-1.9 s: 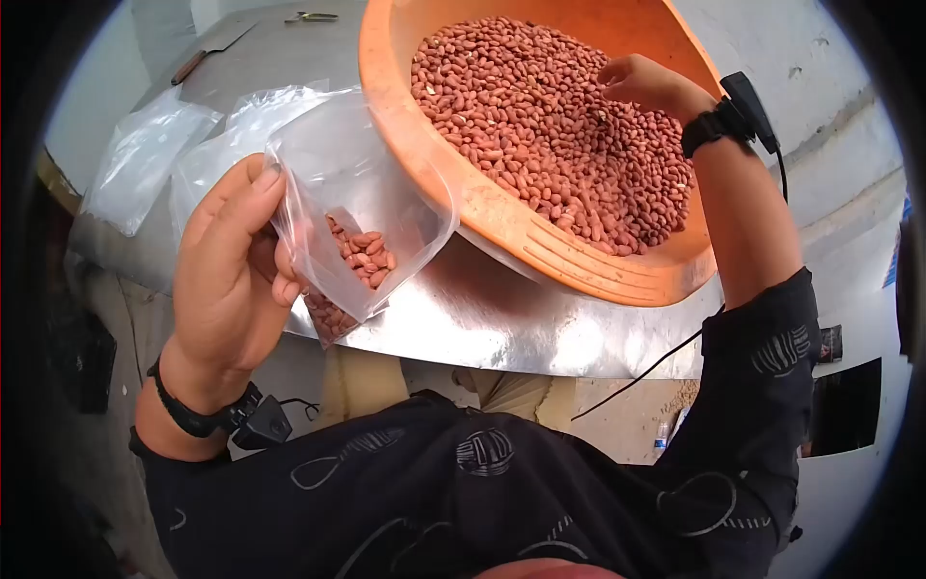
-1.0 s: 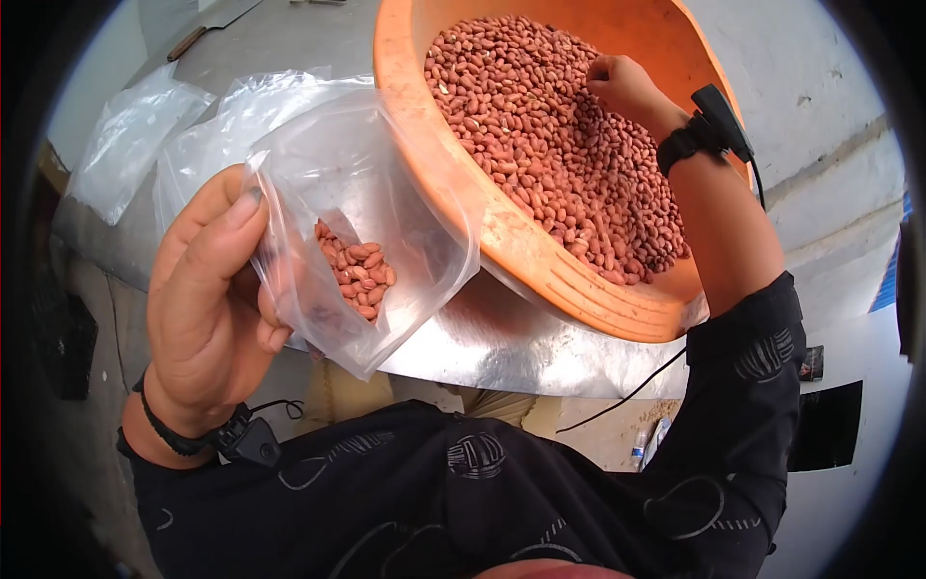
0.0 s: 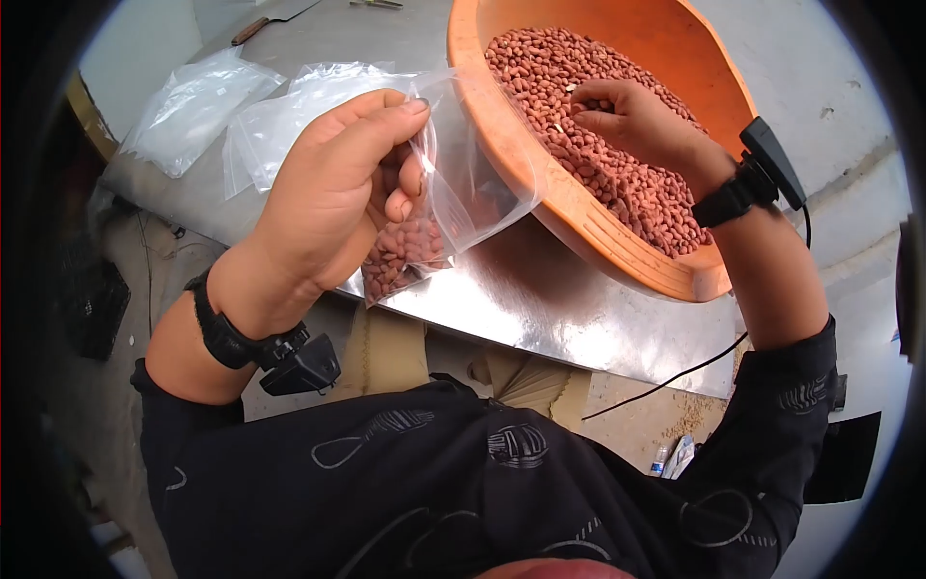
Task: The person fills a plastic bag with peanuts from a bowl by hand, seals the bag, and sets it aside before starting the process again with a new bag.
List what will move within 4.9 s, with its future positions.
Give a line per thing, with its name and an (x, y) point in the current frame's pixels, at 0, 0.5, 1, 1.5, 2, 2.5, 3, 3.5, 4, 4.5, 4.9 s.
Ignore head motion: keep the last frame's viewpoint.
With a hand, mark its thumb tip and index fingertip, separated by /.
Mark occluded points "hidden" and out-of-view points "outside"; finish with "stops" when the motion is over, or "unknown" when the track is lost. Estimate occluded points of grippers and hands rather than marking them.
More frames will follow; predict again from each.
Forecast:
clear plastic zip bag with peanuts: (449, 185) (431, 234) (442, 211) (457, 163) (456, 161) (452, 191) (444, 201) (428, 237) (455, 195) (472, 181) (469, 193)
left hand: (414, 107)/(417, 135) (418, 110)/(425, 143) (403, 116)/(407, 150) (387, 117)/(406, 146) (383, 114)/(405, 141) (396, 119)/(411, 148) (414, 106)/(430, 131) (409, 108)/(412, 143) (396, 129)/(407, 160) (413, 128)/(437, 149) (410, 129)/(430, 156)
right hand: (577, 119)/(578, 117) (437, 157)/(434, 138) (500, 78)/(484, 83) (588, 87)/(580, 65) (538, 136)/(538, 137) (609, 178)/(603, 168) (550, 89)/(550, 86) (422, 141)/(429, 137) (590, 108)/(592, 109) (574, 166)/(570, 155) (612, 184)/(608, 174)

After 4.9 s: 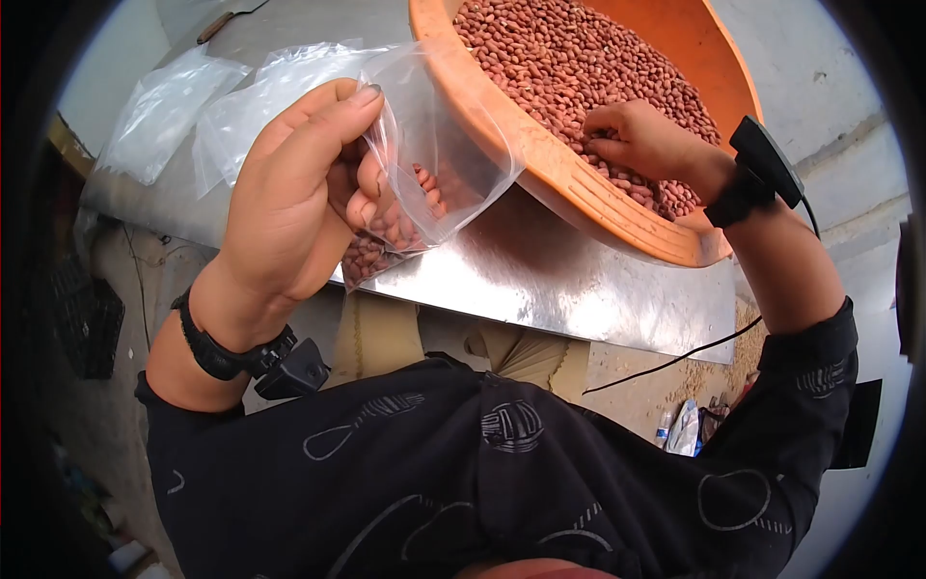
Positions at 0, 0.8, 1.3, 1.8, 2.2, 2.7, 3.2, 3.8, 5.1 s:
clear plastic zip bag with peanuts: (431, 162) (412, 179) (397, 213) (419, 192) (415, 151) (435, 148) (422, 157) (394, 212) (403, 134)
left hand: (360, 98)/(384, 125) (371, 83)/(372, 121) (364, 79)/(371, 119) (364, 82)/(380, 113) (322, 97)/(356, 115) (346, 89)/(378, 117) (355, 79)/(364, 119) (363, 75)/(365, 114) (318, 94)/(335, 124)
right hand: (598, 146)/(594, 135) (467, 40)/(467, 40) (388, 126)/(399, 119) (397, 51)/(412, 94) (655, 188)/(653, 142) (545, 135)/(532, 93) (549, 53)/(547, 57) (403, 115)/(402, 115) (493, 87)/(492, 75)

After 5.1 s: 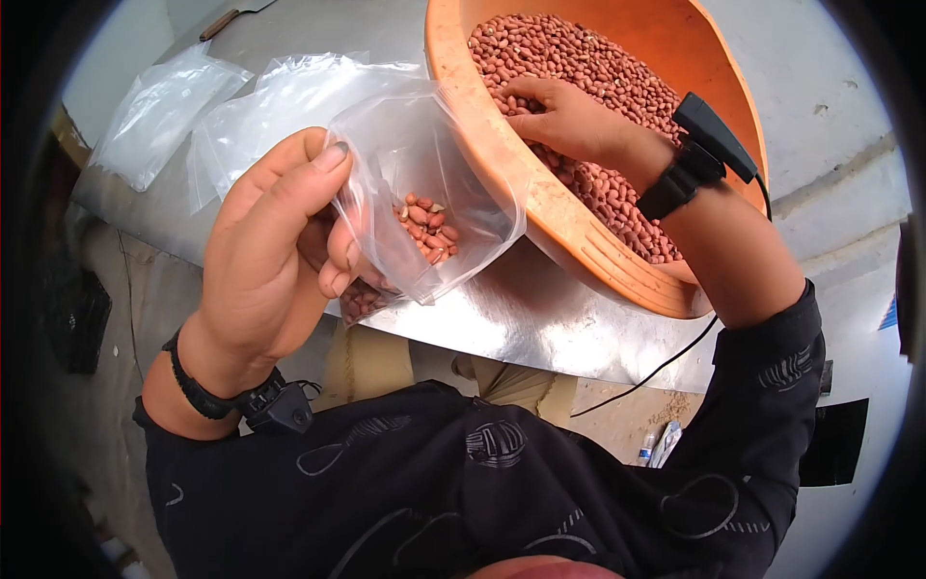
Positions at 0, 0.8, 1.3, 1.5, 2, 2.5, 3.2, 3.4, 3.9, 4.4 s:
clear plastic zip bag with peanuts: (425, 200) (399, 279) (393, 270) (402, 245) (415, 206) (422, 211) (406, 280) (394, 300) (410, 252) (415, 185)
left hand: (332, 144)/(352, 183) (366, 144)/(372, 189) (346, 163)/(349, 212) (324, 169)/(342, 210) (322, 154)/(370, 167) (344, 145)/(369, 184) (355, 163)/(364, 199) (346, 164)/(361, 197) (328, 172)/(346, 221) (329, 163)/(345, 202)
right hand: (505, 123)/(504, 108) (415, 198)/(417, 184) (464, 112)/(460, 116) (587, 101)/(587, 95) (620, 111)/(635, 88) (515, 112)/(517, 100) (424, 172)/(405, 160) (363, 210)/(368, 177) (583, 11)/(578, 23) (630, 64)/(648, 64)

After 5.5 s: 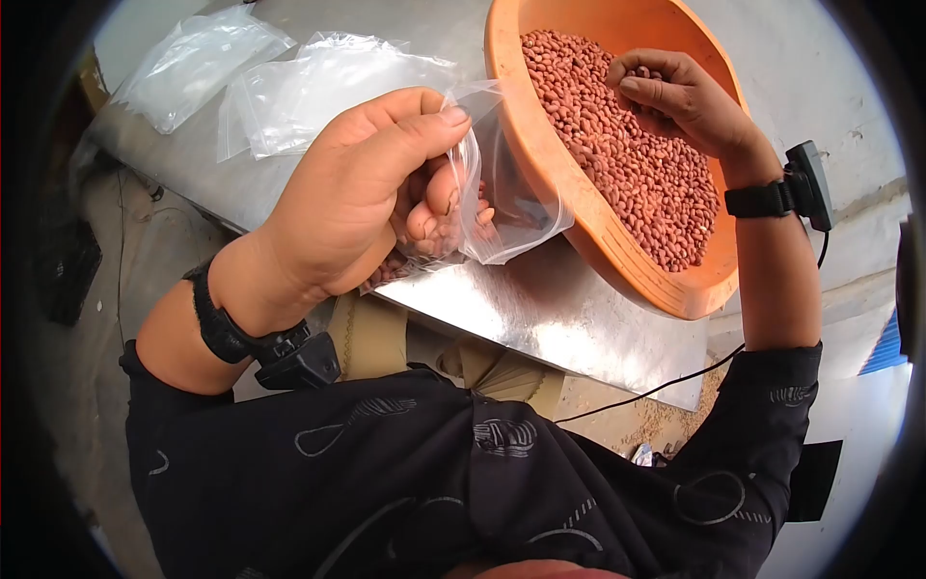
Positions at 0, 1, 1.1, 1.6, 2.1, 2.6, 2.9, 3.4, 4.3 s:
clear plastic zip bag with peanuts: (492, 185) (497, 186) (497, 176) (501, 169) (496, 194) (495, 214) (498, 241) (497, 233) (502, 165)
left hand: (451, 113)/(465, 146) (422, 124)/(433, 157) (419, 123)/(434, 156) (425, 126)/(442, 159) (456, 117)/(459, 154) (463, 117)/(450, 156) (476, 120)/(469, 158) (450, 130)/(445, 170) (408, 127)/(433, 159)
right hand: (620, 82)/(613, 90) (672, 109)/(668, 110) (679, 129)/(681, 131) (580, 97)/(591, 91) (605, 91)/(604, 94) (611, 89)/(605, 94) (488, 170)/(481, 168) (483, 162)/(475, 155) (563, 83)/(574, 69)

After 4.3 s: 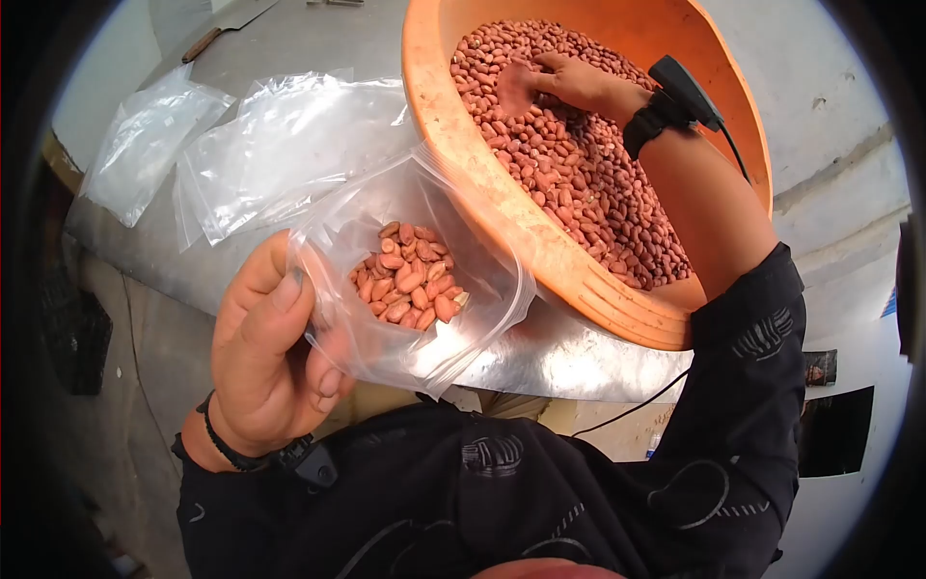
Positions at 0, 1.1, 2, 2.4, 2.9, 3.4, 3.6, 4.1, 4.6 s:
clear plastic zip bag with peanuts: (411, 275) (420, 352) (404, 346) (407, 307) (423, 302) (427, 322) (423, 359) (402, 397) (414, 337)
left hand: (280, 270)/(321, 297) (319, 280)/(340, 304) (299, 287)/(319, 325) (293, 285)/(330, 308) (310, 267)/(348, 296) (327, 250)/(343, 293) (328, 243)/(349, 290) (304, 279)/(324, 319) (293, 282)/(310, 329)
right hand: (523, 81)/(535, 60) (602, 122)/(603, 124) (452, 168)/(472, 180) (618, 130)/(623, 139) (504, 123)/(498, 101) (463, 128)/(463, 139) (387, 276)/(386, 258) (375, 291)/(379, 252) (638, 144)/(641, 142)

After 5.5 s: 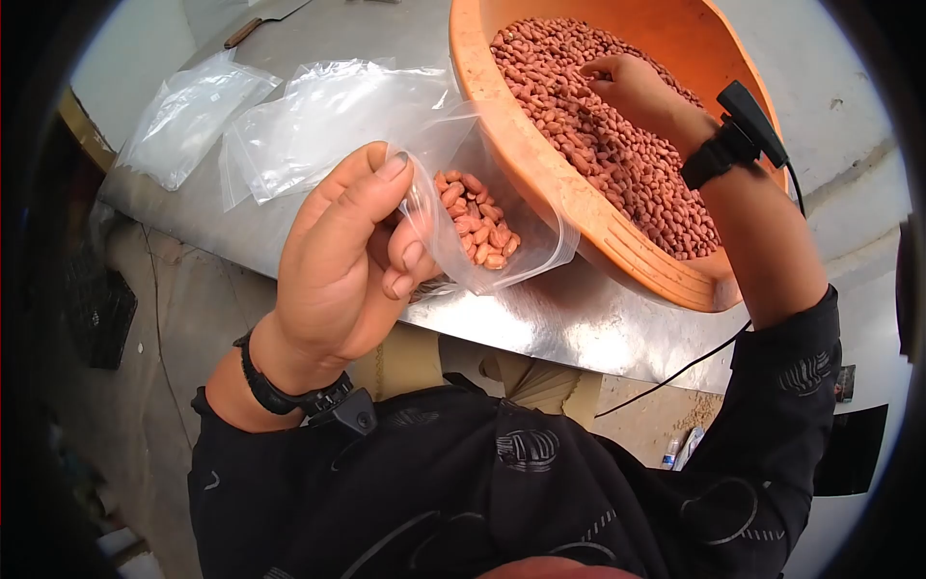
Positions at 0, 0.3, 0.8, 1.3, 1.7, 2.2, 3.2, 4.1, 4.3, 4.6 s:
clear plastic zip bag with peanuts: (477, 210) (483, 229) (464, 282) (468, 230) (469, 208) (463, 201) (454, 303) (420, 310) (441, 404) (581, 535)
left hand: (389, 159)/(404, 192) (393, 158)/(398, 201) (401, 170)/(403, 204) (373, 187)/(388, 219) (356, 208)/(387, 229) (355, 212)/(387, 231) (393, 195)/(406, 222) (313, 186)/(323, 218) (346, 311)/(343, 328) (565, 526)/(545, 524)
right hand: (590, 81)/(585, 71) (587, 58)/(584, 74) (437, 194)/(422, 172) (663, 61)/(653, 63) (707, 125)/(717, 119) (577, 78)/(581, 65) (441, 229)/(435, 212) (488, 213)/(487, 205) (511, 355)/(513, 341) (640, 491)/(635, 486)

